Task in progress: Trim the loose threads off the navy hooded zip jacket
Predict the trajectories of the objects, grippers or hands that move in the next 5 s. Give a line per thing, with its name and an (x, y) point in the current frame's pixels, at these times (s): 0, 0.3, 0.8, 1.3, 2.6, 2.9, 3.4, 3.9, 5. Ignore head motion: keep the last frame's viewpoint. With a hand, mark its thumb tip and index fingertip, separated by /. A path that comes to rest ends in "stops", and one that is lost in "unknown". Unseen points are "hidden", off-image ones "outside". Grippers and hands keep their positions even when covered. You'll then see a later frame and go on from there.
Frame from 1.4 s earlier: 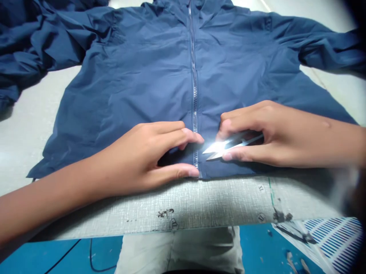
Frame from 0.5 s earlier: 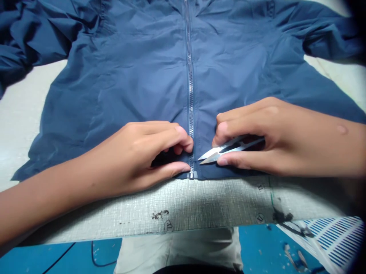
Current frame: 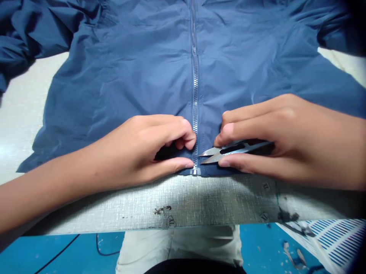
metal thread snips: (231, 151) (231, 153) (226, 153) (225, 151) (248, 119) (237, 138) (233, 145) (234, 143) (234, 137)
left hand: (192, 163)/(191, 153) (191, 162)/(191, 154) (191, 164)/(193, 155) (191, 165)/(193, 156) (200, 159)/(204, 153) (194, 148)/(193, 151) (196, 147)/(190, 151) (195, 146)/(191, 151) (175, 225)/(173, 260)
right hand: (224, 159)/(221, 159) (221, 163)/(220, 160) (222, 165)/(215, 158) (224, 164)/(210, 160) (233, 137)/(235, 122) (229, 154)/(221, 146) (227, 161)/(216, 156) (226, 158)/(218, 154) (228, 151)/(223, 147)

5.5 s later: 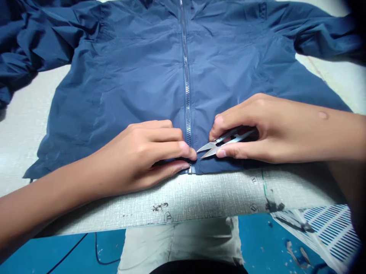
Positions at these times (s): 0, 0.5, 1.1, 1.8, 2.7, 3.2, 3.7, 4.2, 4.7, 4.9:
metal thread snips: (225, 142) (224, 145) (219, 149) (217, 150) (219, 147) (217, 150) (218, 151) (218, 151) stops
left hand: (185, 163)/(196, 159) (182, 159)/(197, 151) (189, 180)/(194, 147) (189, 179)/(195, 148) (191, 182)/(195, 149) (189, 177)/(195, 149) stops
right hand: (220, 152)/(216, 152) (219, 157)/(217, 155) (214, 159)/(220, 159) stops

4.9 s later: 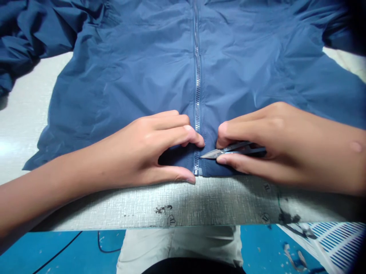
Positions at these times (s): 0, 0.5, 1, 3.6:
metal thread snips: (230, 150) (230, 153) (229, 153) (308, 43)

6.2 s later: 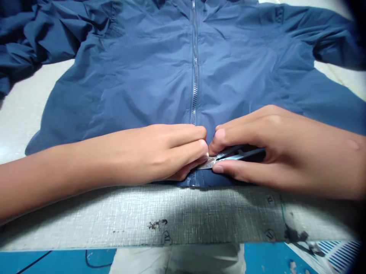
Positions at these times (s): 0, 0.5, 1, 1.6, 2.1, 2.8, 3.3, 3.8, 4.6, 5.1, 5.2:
metal thread snips: (228, 158) (228, 157) (235, 151) (242, 132) (243, 116) (271, 69) hidden hidden (216, 104) (221, 93) (223, 91)
navy hooded zip jacket: (196, 82) (196, 82) (196, 82) (196, 82) (196, 82) (196, 82) (196, 82) (194, 60) (193, 64) stops
left hand: (197, 149)/(183, 169) (199, 153)/(185, 170) (192, 151)/(192, 161) outside (215, 205)/(216, 201) (201, 160)/(205, 157) unknown
right hand: (219, 167)/(217, 170) (219, 168)/(220, 169) (224, 164)/(224, 164) (229, 147)/(228, 146) (233, 128)/(226, 128) (290, 47)/(249, 77) unknown

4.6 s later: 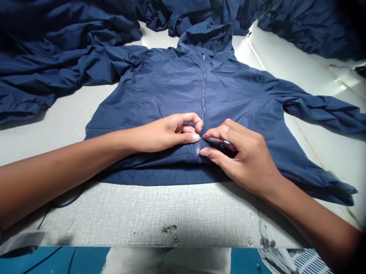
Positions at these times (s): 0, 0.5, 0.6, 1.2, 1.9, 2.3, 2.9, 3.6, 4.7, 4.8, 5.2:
metal thread snips: (221, 143) (223, 134) (225, 133) (225, 133) (225, 139) (210, 154) (209, 157) (208, 159) (213, 160) (217, 148) (224, 129)
left hand: (202, 138)/(202, 134) (187, 160)/(198, 157) (187, 157)/(198, 157) (191, 145)/(188, 149) (191, 140)/(187, 145) (191, 142)/(188, 146) (191, 145)/(190, 148) (193, 145)/(189, 148) (191, 133)/(189, 139) (192, 133)/(190, 138) (204, 129)/(196, 129)
right hand: (206, 147)/(207, 140) (208, 138)/(212, 145) (208, 137)/(215, 145) (209, 137)/(215, 144) (217, 141)/(211, 134) (204, 158)/(202, 153) (204, 162)/(202, 158) (204, 165)/(201, 160) (209, 161)/(206, 165) (216, 151)/(209, 153) (227, 121)/(216, 132)

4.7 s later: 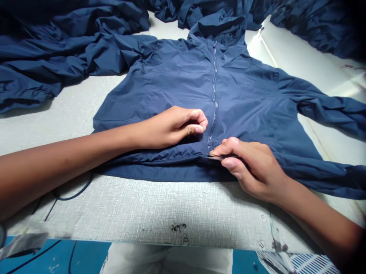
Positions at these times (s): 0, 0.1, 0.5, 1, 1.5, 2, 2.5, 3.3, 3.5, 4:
metal thread snips: (228, 158) (232, 146) (239, 126) (239, 125) (238, 143) (220, 157) (232, 146) (236, 147) (244, 137) (236, 138)
left hand: (203, 129)/(200, 135) (204, 129)/(202, 134) (226, 123)/(218, 123) (197, 233)/outside (221, 152)/(225, 124) (216, 158)/(215, 133) (222, 156)/(222, 138) (222, 144)/(220, 148) (219, 138)/(215, 146) (217, 135)/(213, 143)
right hand: (223, 159)/(220, 163) (231, 148)/(224, 151) (244, 117)/(229, 129) (246, 115)/(228, 124) (228, 143)/(226, 142) (224, 144)/(220, 150) (224, 144)/(227, 147) (225, 145)/(229, 149) (227, 139)/(231, 142) (231, 145)/(234, 143)

